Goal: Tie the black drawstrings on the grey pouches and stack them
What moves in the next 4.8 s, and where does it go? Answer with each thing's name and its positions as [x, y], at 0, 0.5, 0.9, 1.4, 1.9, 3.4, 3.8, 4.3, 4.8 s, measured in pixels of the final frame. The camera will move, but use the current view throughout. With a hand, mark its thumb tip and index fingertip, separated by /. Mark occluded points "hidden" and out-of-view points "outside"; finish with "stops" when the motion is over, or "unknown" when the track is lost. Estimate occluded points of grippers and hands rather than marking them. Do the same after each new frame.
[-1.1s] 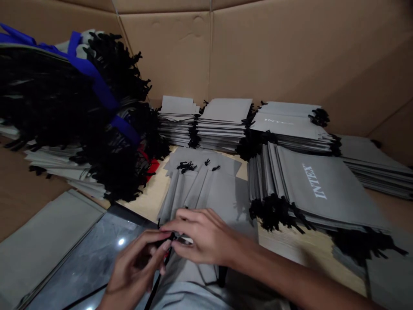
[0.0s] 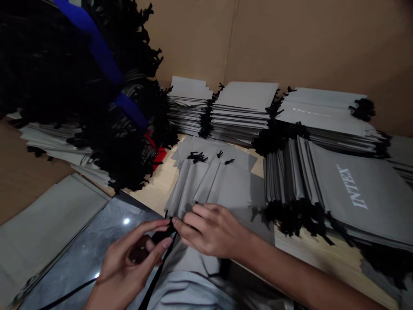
left hand: [170, 239]/[168, 223] [172, 236]/[174, 226] [169, 238]/[173, 236] [172, 243]/[176, 224] [170, 241]/[175, 233] [171, 237]/[173, 247] [168, 237]/[173, 233] [169, 231]/[163, 250] [177, 236]/[181, 239]
right hand: [179, 231]/[176, 224] [181, 229]/[183, 230] [179, 234]/[186, 238] [184, 230]/[184, 233] [177, 234]/[179, 225] [182, 237]/[189, 238] [188, 229]/[187, 230] [185, 232]/[190, 234] [186, 234]/[192, 234]

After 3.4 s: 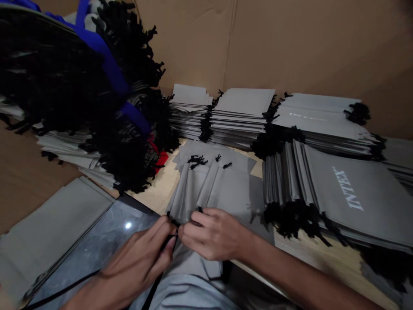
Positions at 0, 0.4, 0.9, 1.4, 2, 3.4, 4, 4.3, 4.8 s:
left hand: [171, 237]/[174, 246] [169, 237]/[173, 233] [170, 230]/[164, 250] [177, 236]/[182, 239] [176, 236]/[175, 246] [175, 212]/[167, 234] [154, 220]/[155, 224] [163, 226]/[162, 228] [159, 226]/[161, 224]
right hand: [182, 237]/[189, 238] [188, 229]/[187, 230] [185, 232]/[190, 234] [186, 234]/[192, 235] [187, 236]/[194, 240] [182, 226]/[189, 238] [188, 219]/[185, 215] [186, 215]/[180, 203] [192, 206]/[183, 202]

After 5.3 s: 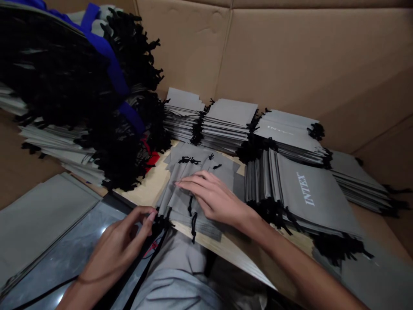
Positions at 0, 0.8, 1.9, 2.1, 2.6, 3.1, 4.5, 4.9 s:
left hand: [154, 219]/[154, 215] [152, 214]/[156, 211] [165, 225]/[169, 224] [164, 223]/[167, 218] [164, 221]/[166, 210] [167, 223]/[169, 214] [164, 238]/[170, 231] [163, 240]/[169, 238]
right hand: [198, 193]/[174, 186] [194, 201]/[176, 202] [188, 211]/[179, 214] [175, 226]/[172, 224] [175, 219]/[171, 217] [175, 222]/[174, 222] [173, 240]/[179, 236] [172, 246]/[180, 244]

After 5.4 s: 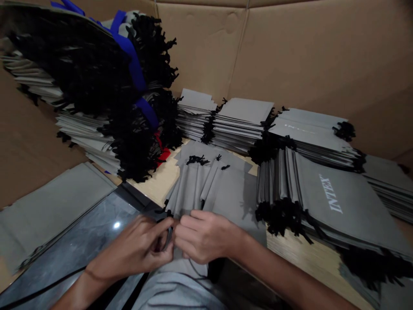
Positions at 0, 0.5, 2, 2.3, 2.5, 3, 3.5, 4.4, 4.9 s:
left hand: [162, 236]/[170, 238] [166, 247]/[162, 248] [171, 231]/[176, 224] [172, 234]/[177, 231] [176, 232]/[175, 230] [177, 224]/[174, 209] [172, 225]/[180, 214] [174, 221]/[173, 207] [163, 215]/[165, 215]
right hand: [178, 240]/[185, 242] [185, 238]/[184, 241] [186, 232]/[179, 234] [183, 238]/[180, 235] [182, 236]/[180, 234] [179, 220]/[173, 219] [176, 224]/[164, 208] [178, 217]/[176, 219] [178, 215]/[175, 217]

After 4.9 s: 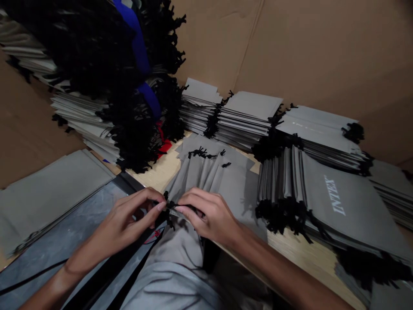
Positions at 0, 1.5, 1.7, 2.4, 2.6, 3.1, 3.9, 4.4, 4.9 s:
left hand: [162, 207]/[164, 207] [168, 205]/[170, 207] [167, 204]/[162, 220] [169, 213]/[176, 195] [168, 212]/[175, 206] [169, 212]/[167, 221] [170, 207]/[165, 219] [174, 195]/[172, 205] unknown
right hand: [179, 208]/[175, 210] [179, 209]/[178, 213] [180, 209]/[178, 213] [181, 208]/[179, 209] [178, 209]/[175, 206] [188, 209]/[180, 215] [179, 214]/[185, 220] [187, 203]/[186, 208] [182, 203]/[179, 200]

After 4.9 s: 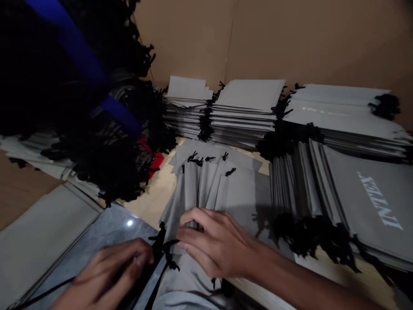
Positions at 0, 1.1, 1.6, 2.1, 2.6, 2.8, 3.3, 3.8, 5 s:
right hand: [180, 245]/[177, 237] [174, 270]/[172, 268] [171, 270]/[178, 267] [173, 269]/[174, 268] [182, 269]/[178, 268] [183, 269]/[179, 269] [187, 273]/[178, 274] [187, 278]/[178, 278] [171, 268]/[171, 255]

